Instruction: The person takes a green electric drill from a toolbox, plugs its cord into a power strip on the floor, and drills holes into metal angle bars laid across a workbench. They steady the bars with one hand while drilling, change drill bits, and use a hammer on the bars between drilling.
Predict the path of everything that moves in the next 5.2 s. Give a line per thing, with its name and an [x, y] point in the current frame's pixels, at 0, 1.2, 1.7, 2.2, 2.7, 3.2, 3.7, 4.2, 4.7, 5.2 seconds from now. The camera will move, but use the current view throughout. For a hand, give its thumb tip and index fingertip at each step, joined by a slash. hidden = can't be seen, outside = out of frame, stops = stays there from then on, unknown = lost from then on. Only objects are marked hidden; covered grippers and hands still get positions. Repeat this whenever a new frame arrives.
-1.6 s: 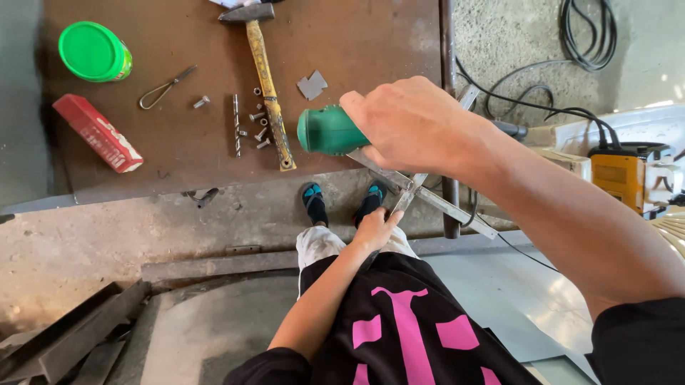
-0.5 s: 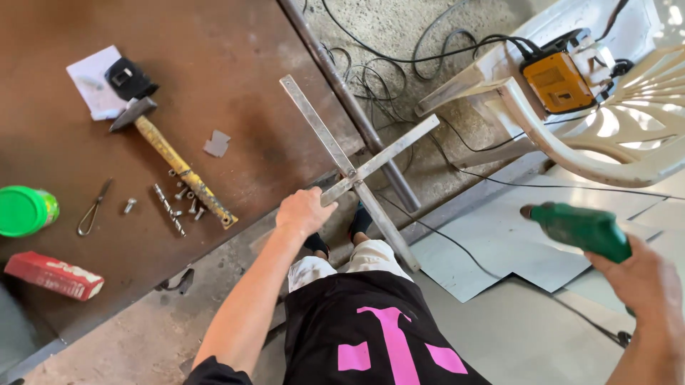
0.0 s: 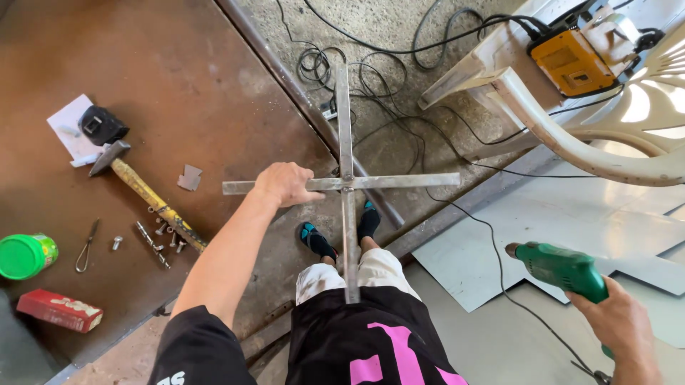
green electric drill: [559, 269] [317, 76] [251, 81] [249, 78] [244, 76] [236, 80] [188, 93] [184, 94] [172, 92] [196, 81]
cross-shaped metal bars: [347, 183] [339, 197] stops
left hand: [322, 199]/[304, 186] [308, 172]/[295, 154] [308, 172]/[296, 155] [309, 172]/[297, 155] [308, 173]/[296, 155] [305, 172]/[293, 156] [158, 61]/[175, 60] [156, 74]/[182, 75] [119, 109]/[120, 88] [166, 88]/[193, 73]
right hand: [568, 295]/[593, 283] [347, 106]/[349, 40] [271, 102]/[274, 53] [267, 98]/[273, 53] [261, 95]/[268, 51] [255, 97]/[256, 51] [229, 95]/[215, 72] [228, 98]/[216, 82] [225, 101]/[216, 69] [234, 100]/[230, 61]

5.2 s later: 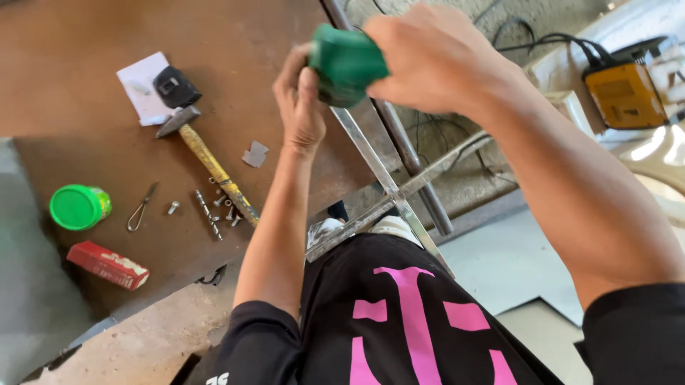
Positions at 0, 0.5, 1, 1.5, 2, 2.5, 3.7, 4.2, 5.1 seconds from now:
green electric drill: [345, 64] [398, 135] [324, 52] [310, 52] [310, 52] [310, 52] [318, 61] [294, 28] [293, 33]
yellow-handled hammer: [209, 163] [209, 163] [209, 163] [209, 163] [214, 149] [349, 144] [434, 157] [425, 138] [427, 135]
small dark metal punch: hidden hidden hidden hidden hidden [202, 112] hidden hidden [360, 70]
left hand: [309, 66]/[326, 52] [368, 131]/[341, 114] [164, 150]/[158, 146] [165, 121]/[162, 120] [167, 126]/[162, 124] [214, 111]/[203, 107] [373, 96]/[381, 76] [348, 46]/[354, 22] [366, 72]/[359, 66]
right hand: [377, 90]/[383, 51] [394, 100]/[382, 138] [329, 83]/[338, 34] [273, 115]/[271, 81] [244, 185]/[252, 171] [362, 178]/[379, 171] [441, 199]/[456, 181] [435, 182]/[452, 162] [434, 181]/[450, 160]

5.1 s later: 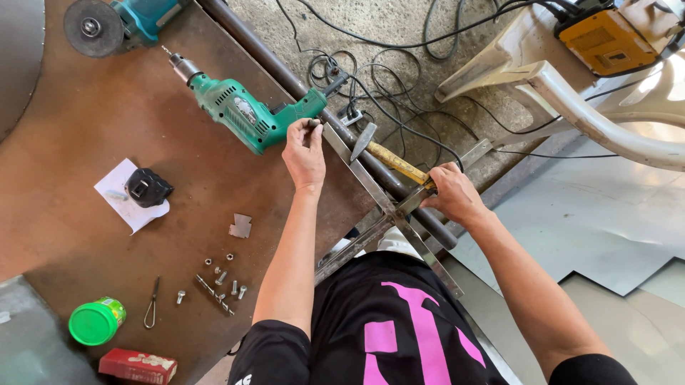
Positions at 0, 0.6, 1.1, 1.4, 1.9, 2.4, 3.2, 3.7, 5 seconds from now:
green electric drill: [240, 111] [240, 111] [240, 111] [240, 111] [240, 111] [240, 111] [240, 111] [240, 112] [341, 143]
yellow-handled hammer: [399, 165] [399, 162] [399, 151] [374, 160] [362, 162] [370, 166] [198, 262] [143, 271] [151, 288]
small dark metal punch: [312, 125] [320, 128] [318, 133] [323, 133] [323, 133] [318, 133] [178, 238] [151, 259] [151, 267]
left hand: [319, 126]/[311, 122] [326, 129]/[318, 123] [325, 133]/[318, 128] [328, 133]/[322, 127] [328, 133]/[321, 128] [325, 133]/[319, 126] [190, 228]/[184, 233] [160, 256]/[148, 258] [338, 127]/[331, 104]
right hand: [421, 207]/[430, 182] [421, 207]/[432, 182] [416, 189]/[433, 180] [389, 193]/[407, 189] [376, 196]/[396, 196] [381, 199]/[401, 202] [338, 172]/[344, 157] [302, 128]/[277, 98] [383, 166]/[414, 132]

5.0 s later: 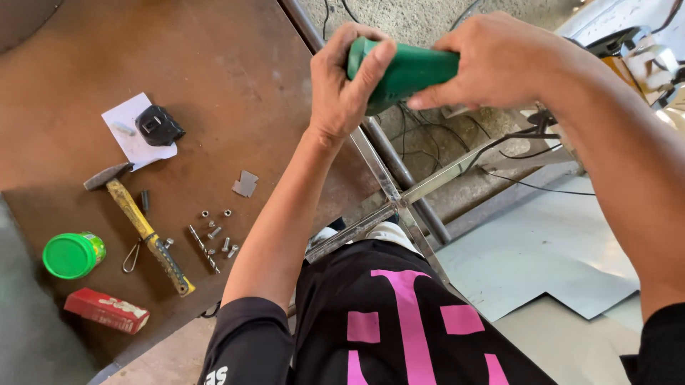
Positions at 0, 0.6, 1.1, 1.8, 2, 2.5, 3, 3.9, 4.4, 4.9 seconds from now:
green electric drill: [391, 73] [380, 59] [378, 60] [369, 70] [368, 68] [374, 60] [372, 81] [361, 92] [353, 92] [350, 92]
left hand: [393, 54]/[384, 40] [363, 19]/[362, 44] [359, 27]/[360, 44] [350, 45]/[353, 51] [347, 44]/[352, 50] [377, 197]/[359, 209] [382, 209]/[362, 227] stops
right hand: [419, 110]/[451, 88] [400, 91]/[429, 83] [399, 90]/[420, 81] [396, 95]/[384, 60] [396, 93]/[386, 67] [413, 81]/[387, 30] [409, 100]/[387, 35] [400, 108]/[382, 47] [394, 105]/[374, 51] [377, 106]/[373, 38]

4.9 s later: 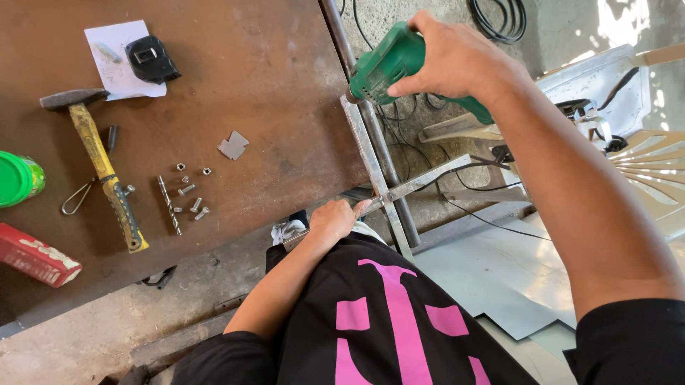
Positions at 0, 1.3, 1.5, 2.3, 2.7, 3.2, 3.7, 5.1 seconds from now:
right hand: [401, 90]/[411, 28] [390, 84]/[403, 41] [386, 85]/[398, 35] [407, 90]/[424, 58] [407, 89]/[424, 59] [409, 87]/[423, 55] [408, 86]/[423, 57] [410, 84]/[425, 49]

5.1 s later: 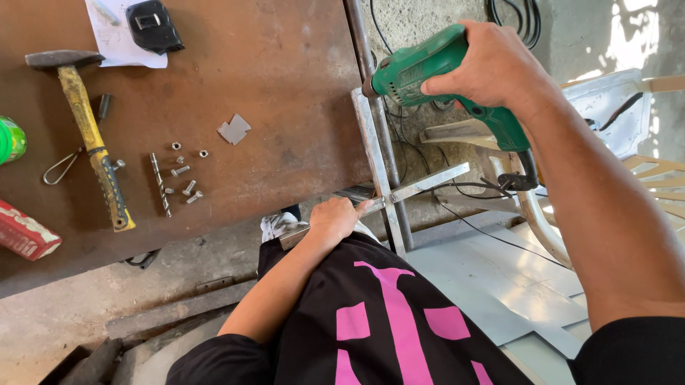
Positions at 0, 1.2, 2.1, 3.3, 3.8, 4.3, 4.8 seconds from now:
green electric drill: [420, 67] [396, 59] [402, 59] [391, 56] [392, 49] [389, 51] [387, 54]
right hand: [429, 90]/[450, 55] [408, 82]/[425, 33] [413, 82]/[429, 34] [409, 83]/[417, 27] [409, 76]/[418, 26] [408, 78]/[418, 26] [407, 79]/[417, 35]

